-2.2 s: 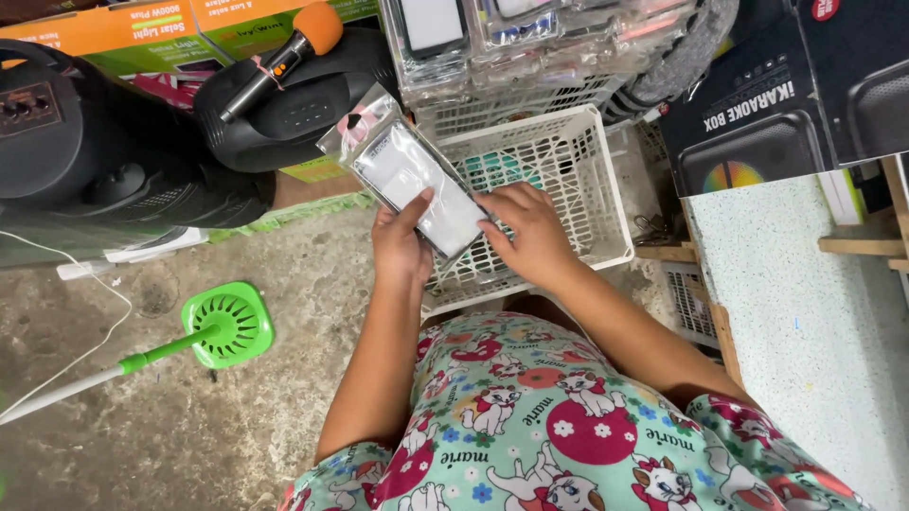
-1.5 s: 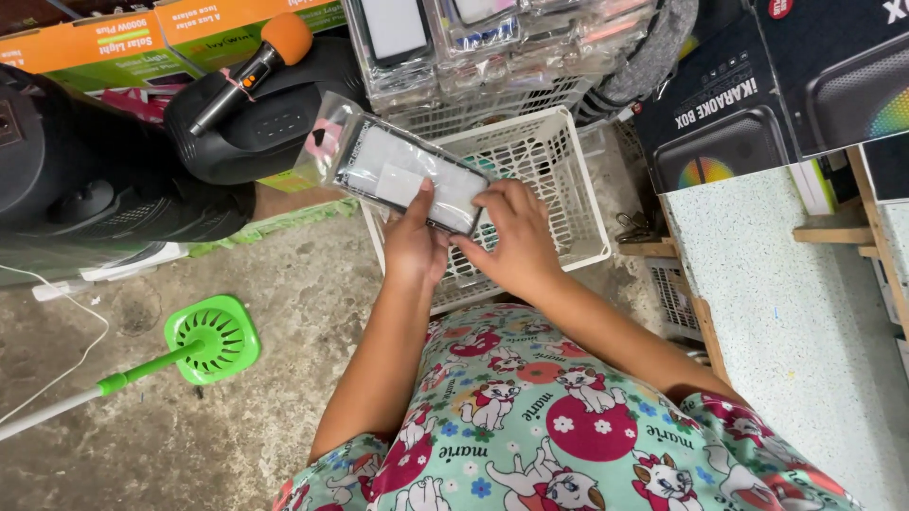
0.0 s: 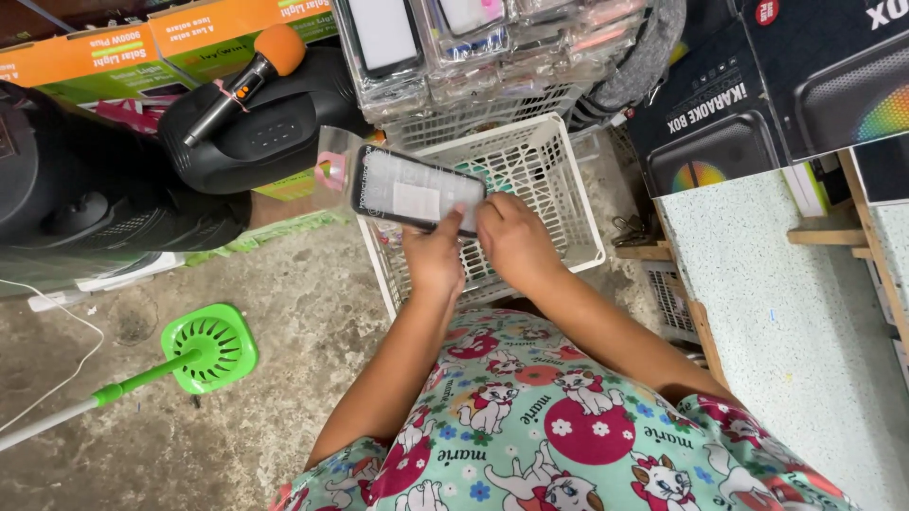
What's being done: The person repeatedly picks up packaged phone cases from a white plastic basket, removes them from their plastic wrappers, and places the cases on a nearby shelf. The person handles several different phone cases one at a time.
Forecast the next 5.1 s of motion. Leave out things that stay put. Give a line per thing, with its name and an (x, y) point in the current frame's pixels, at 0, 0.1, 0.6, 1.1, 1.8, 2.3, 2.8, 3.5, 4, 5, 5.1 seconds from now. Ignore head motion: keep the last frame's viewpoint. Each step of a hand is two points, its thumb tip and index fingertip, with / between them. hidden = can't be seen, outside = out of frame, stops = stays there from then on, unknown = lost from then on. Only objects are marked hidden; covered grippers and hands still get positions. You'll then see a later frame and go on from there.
clear plastic wrapper with pink header: (358, 173) (361, 172) (366, 167) (372, 170) (366, 172) (367, 175) (363, 183) (341, 184) (349, 183) (332, 170) (333, 172)
left hand: (461, 207)/(437, 190) (469, 215)/(443, 194) (472, 217)/(454, 199) (481, 218)/(461, 196) (467, 219)/(448, 195) (463, 209)/(448, 193) (455, 208)/(438, 187) (444, 203)/(426, 186) (450, 202)/(440, 187) (423, 192)/(417, 179) (422, 195)/(417, 180)
right hand: (482, 226)/(483, 218) (483, 224)/(483, 215) (487, 222)/(492, 215) (492, 227)/(492, 217) (482, 219)/(488, 199) (490, 201)/(492, 200) (509, 186)/(507, 185) (521, 191)/(523, 180) (489, 206)/(495, 203) (471, 214)/(470, 199) (474, 214)/(482, 197)

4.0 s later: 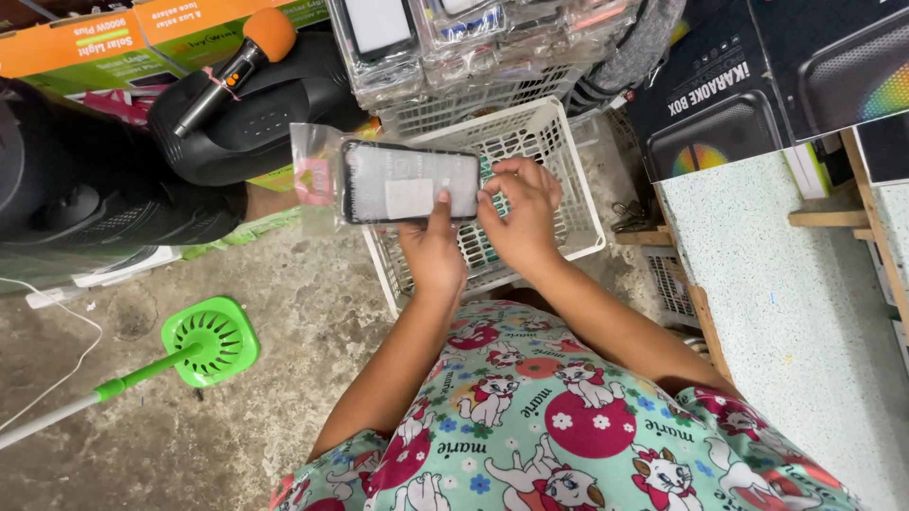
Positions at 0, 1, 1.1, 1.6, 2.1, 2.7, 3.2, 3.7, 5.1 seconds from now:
black-rimmed phone case: (411, 183) (395, 178) (397, 180) (396, 182) (400, 181) (433, 203) (441, 203) (450, 207) (453, 198)
clear plastic wrapper with pink header: (338, 179) (320, 167) (322, 169) (318, 170) (322, 161) (362, 183) (359, 188) (366, 180) (388, 186)
left hand: (442, 196)/(431, 181) (414, 186)/(408, 174) (413, 189)/(407, 175) (410, 190)/(401, 176) (376, 191)/(395, 172) (351, 196)/(366, 174) (324, 200)/(346, 174) (348, 197)/(381, 174) (377, 193)/(403, 162)
right hand: (481, 200)/(488, 196) (463, 208)/(461, 193) (466, 208)/(474, 191) (475, 203)/(480, 186) (482, 198)/(475, 194) (496, 213)/(496, 204) (513, 207)/(504, 203) (501, 226)/(505, 209) (499, 230)/(506, 201)

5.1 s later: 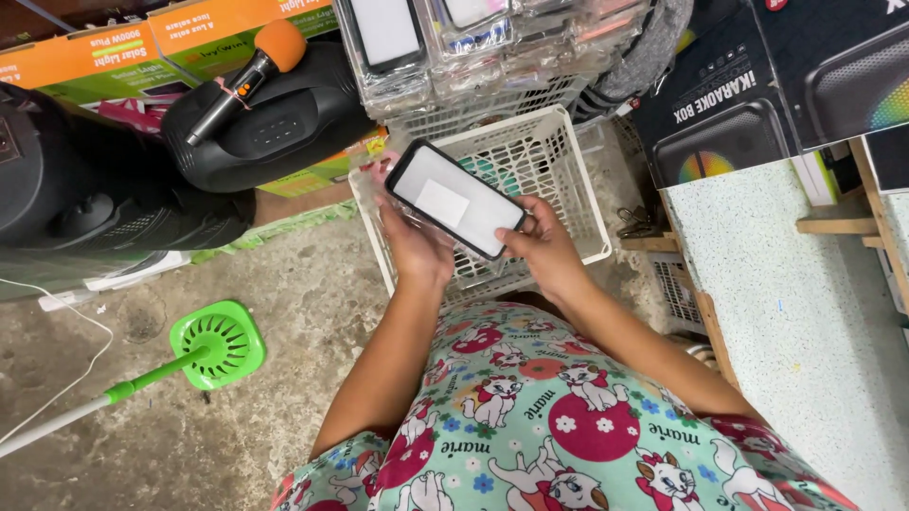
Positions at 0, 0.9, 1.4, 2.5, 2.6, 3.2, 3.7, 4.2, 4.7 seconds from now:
black-rimmed phone case: (454, 200) (493, 59) outside outside outside outside stops
clear plastic wrapper with pink header: (391, 189) (470, 97) (515, 24) (518, 23) (520, 22) (493, 14) stops
clear phone case with colored dots: hidden hidden hidden hidden hidden (427, 218) (427, 217) (426, 220) (432, 199)
clear plastic wrapper with pink header: hidden hidden hidden hidden hidden (427, 215) (426, 214) (423, 217) (418, 171)
left hand: (379, 196)/(405, 166) (444, 41)/(434, 13) outside outside outside (382, 203)/(376, 202) (412, 225)/(386, 205) (405, 232)/(395, 216) (469, 241)/(430, 213)
right hand: (500, 232)/(508, 204) (546, 133)/(544, 135) (547, 68)/(538, 61) (548, 80)/(536, 61) (545, 88)/(536, 72) (485, 174)/(479, 169) (445, 211)/(442, 195) (447, 222)/(442, 211) (443, 202)/(444, 188)

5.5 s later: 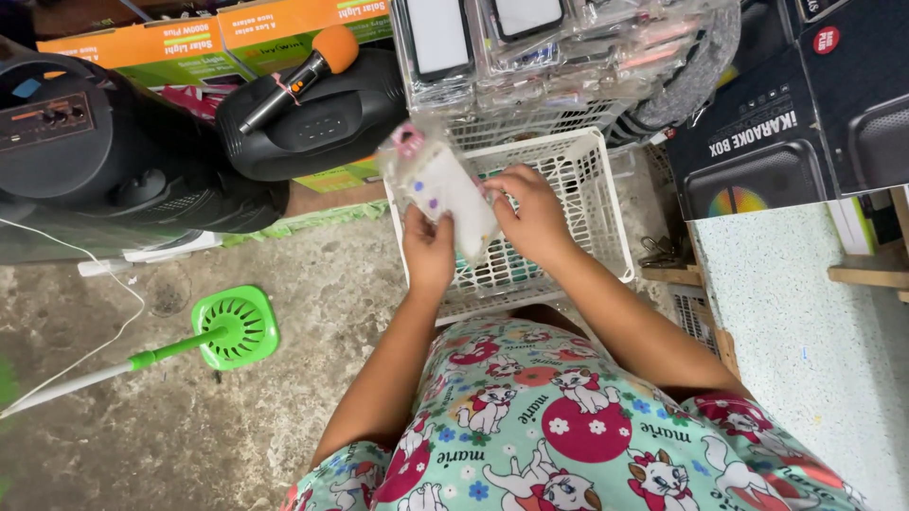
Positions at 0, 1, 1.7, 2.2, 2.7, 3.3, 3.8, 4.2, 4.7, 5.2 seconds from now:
clear phone case with colored dots: (449, 199) (419, 176) (423, 183) (425, 188) (425, 190) (416, 190) (418, 182) (421, 185) (437, 183) (453, 194)
clear plastic wrapper with pink header: (420, 158) (371, 127) (367, 149) (367, 159) (364, 166) (347, 178) (350, 157) (356, 159) (379, 143) (393, 161)
left hand: (449, 215)/(441, 199) (435, 182)/(418, 161) (435, 192)/(414, 176) (440, 197)/(417, 184) (435, 201)/(410, 188) (423, 193)/(395, 178) (418, 182)/(405, 166) (420, 180)/(410, 166) (387, 190)/(417, 155) (368, 185)/(389, 156)
right hand: (498, 198)/(488, 186) (483, 217)/(484, 199) (473, 224)/(479, 214) (478, 218)/(483, 213) (475, 218)/(478, 209) (497, 193)/(498, 187) (504, 215)/(488, 204) (497, 211)/(489, 204) (504, 214)/(497, 211) (513, 216)/(509, 213)

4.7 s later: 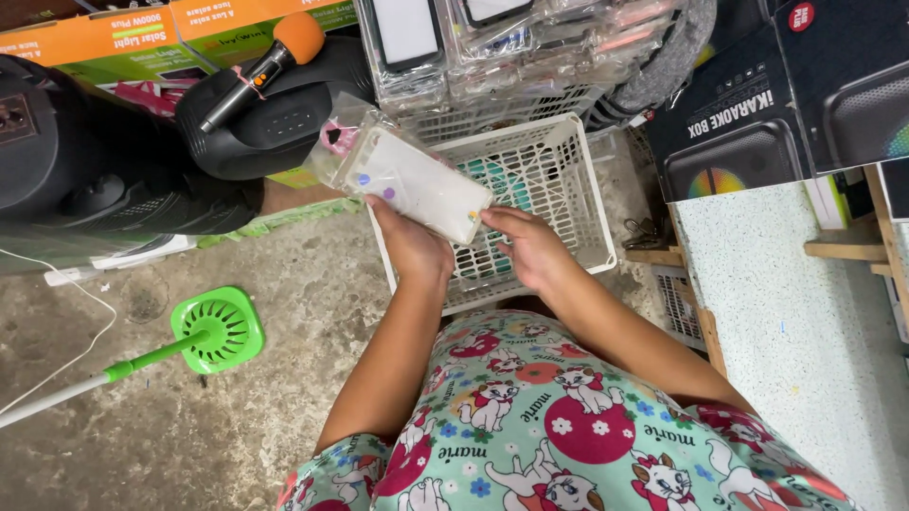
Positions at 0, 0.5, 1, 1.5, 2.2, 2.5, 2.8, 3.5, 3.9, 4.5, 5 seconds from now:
clear phone case with colored dots: (419, 185) (436, 195) (434, 189) (437, 195) (441, 198) (449, 192) (452, 195) (452, 198) (458, 199) (483, 212) (547, 203)
clear plastic wrapper with pink header: (355, 146) (372, 163) (367, 168) (372, 172) (378, 172) (383, 162) (383, 166) (384, 173) (383, 174) (386, 175) (372, 176)
left hand: (367, 195)/(397, 156) (347, 189)/(368, 157) (343, 197)/(363, 161) (349, 200)/(367, 168) (352, 197)/(373, 162) (363, 173)/(377, 150) (377, 168)/(387, 155) (374, 174)/(381, 157) (361, 170)/(370, 154) (357, 182)/(379, 160) (329, 180)/(346, 157)
right hand: (490, 213)/(483, 210) (499, 215)/(494, 212) (499, 218)/(493, 203) (490, 225)/(489, 209) (493, 214)/(489, 206) (498, 221)/(501, 194) (503, 215)/(507, 184) (497, 220)/(494, 214) (503, 215)/(498, 211) (529, 230)/(529, 225) (597, 232)/(588, 223)

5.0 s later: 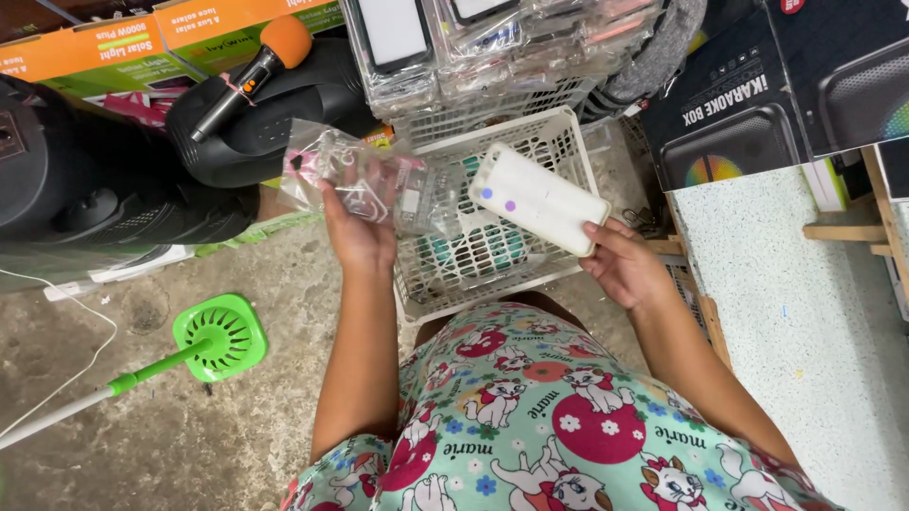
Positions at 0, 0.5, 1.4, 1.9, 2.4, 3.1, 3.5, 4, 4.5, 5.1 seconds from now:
clear phone case with colored dots: (538, 200) (453, 197) (488, 185) (606, 73) outside outside outside outside outside hidden
clear plastic wrapper with pink header: (362, 180) (386, 168) (441, 129) outside outside outside outside outside outside hidden
left hand: (318, 186)/(335, 162) (378, 192)/(405, 160) (449, 150)/(457, 132) (580, 5)/outside outside outside outside outside (400, 228)/(370, 206) (404, 220)/(382, 203)
right hand: (590, 227)/(581, 219) (502, 229)/(502, 225) (561, 221)/(546, 210) (683, 125)/(668, 114) outside outside outside (739, 28)/(756, 3) (474, 197)/(472, 171) (431, 212)/(438, 188)

